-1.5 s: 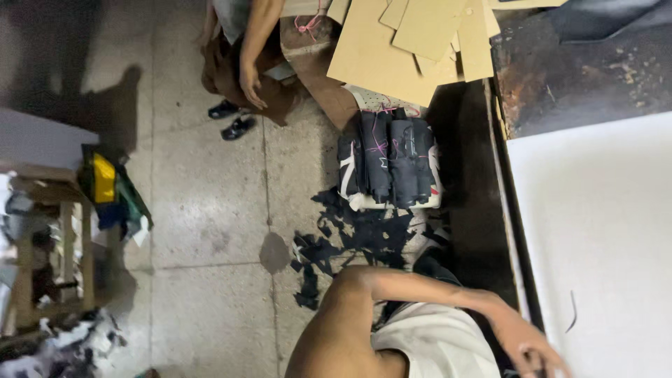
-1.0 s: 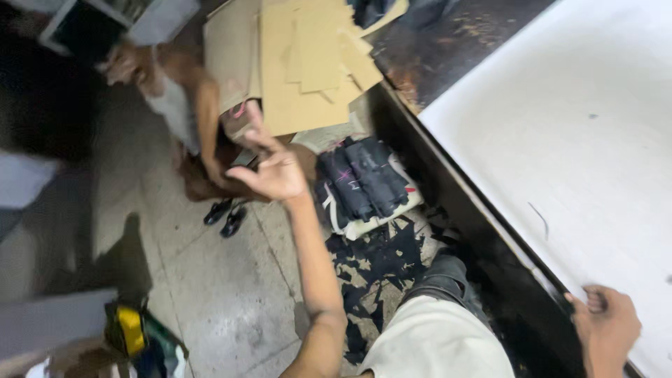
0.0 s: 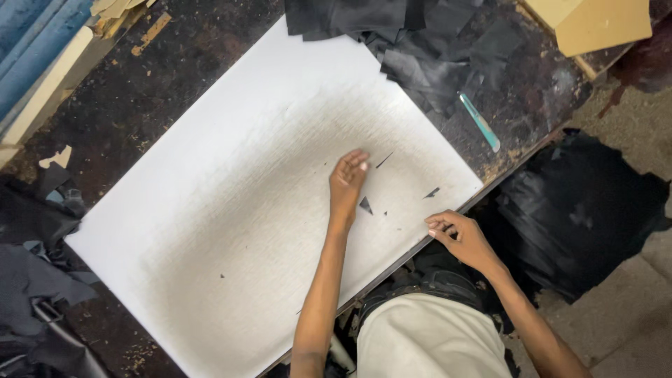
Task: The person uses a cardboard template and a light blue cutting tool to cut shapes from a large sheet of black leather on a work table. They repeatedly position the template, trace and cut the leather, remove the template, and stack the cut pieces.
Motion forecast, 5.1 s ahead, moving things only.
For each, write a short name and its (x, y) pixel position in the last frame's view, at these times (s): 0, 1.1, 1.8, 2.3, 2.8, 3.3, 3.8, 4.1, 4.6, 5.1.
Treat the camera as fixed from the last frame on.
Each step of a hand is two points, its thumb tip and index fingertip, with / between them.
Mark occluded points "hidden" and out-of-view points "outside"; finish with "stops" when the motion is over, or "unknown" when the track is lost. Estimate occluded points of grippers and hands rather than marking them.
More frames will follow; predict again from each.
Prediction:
stack of black leather pieces: (352, 15) outside outside outside outside (266, 269) outside outside outside outside
left hand: (370, 165)/(362, 151) outside outside outside (349, 34)/(348, 22) (310, 254)/(295, 243) (288, 333)/(263, 344) (302, 343)/(281, 341) (270, 361)/(251, 360) (314, 349)/(274, 351)
right hand: (430, 232)/(427, 221) outside outside outside (325, 6)/outside (278, 270)/(279, 245) (271, 310)/(263, 311) (307, 285)/(304, 281) (314, 353)/(293, 357) (328, 297)/(308, 284)

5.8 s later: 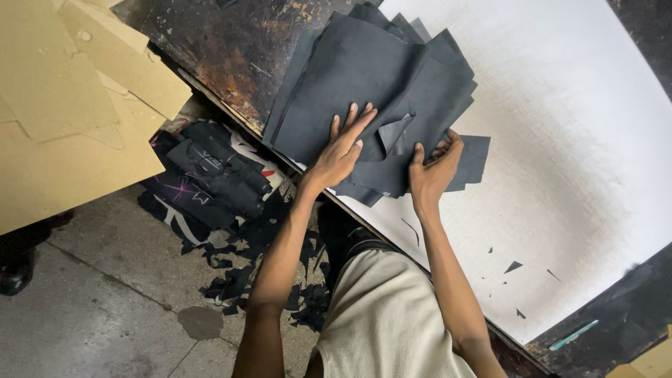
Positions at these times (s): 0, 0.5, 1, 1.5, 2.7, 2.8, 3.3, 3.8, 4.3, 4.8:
stack of black leather pieces: (373, 107) (281, 119) (247, 124) (372, 99) (340, 144) stops
long black leather panel: hidden (308, 102) (421, 129) outside (547, 168) (562, 177) (520, 196) (522, 199) (516, 181) (522, 179)
left hand: (360, 143)/(374, 109) (221, 130)/(230, 109) (199, 137)/(197, 106) (377, 164)/(393, 134) (446, 301)/(451, 288) (451, 290)/(455, 268) (424, 282)/(409, 265) (388, 274)/(396, 276) (414, 279)/(398, 261) (413, 285)/(385, 251)
right hand: (419, 146)/(446, 133) (308, 112)/(301, 91) (502, 170)/(487, 171) outside (586, 149)/(612, 154) (547, 197)/(561, 191) (602, 158)/(662, 159) (553, 131)/(571, 115) (596, 159)/(604, 157) (592, 168)/(604, 157)

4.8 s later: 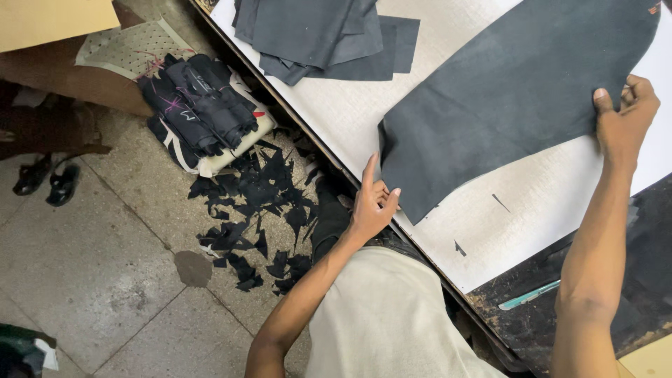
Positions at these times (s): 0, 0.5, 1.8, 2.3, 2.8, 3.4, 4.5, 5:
stack of black leather pieces: (315, 34) (315, 34) (315, 34) (315, 34) (315, 34) (315, 34) (315, 34) outside
long black leather panel: (520, 94) (518, 100) (518, 110) (516, 113) (524, 106) (521, 117) stops
left hand: (396, 194)/(374, 158) (384, 190)/(376, 194) (397, 191)/(388, 177) (391, 190)/(383, 193) (404, 191)/(398, 178) (393, 189)/(386, 192) (298, 86)/(298, 82) (292, 66)/(291, 50)
right hand: (599, 97)/(614, 84) (604, 98)/(608, 96) (551, 115)/(596, 94) (437, 149)/(457, 112) (413, 145)/(429, 105) (462, 112)/(482, 77) (420, 105)/(432, 89) (396, 10)/(424, 6)

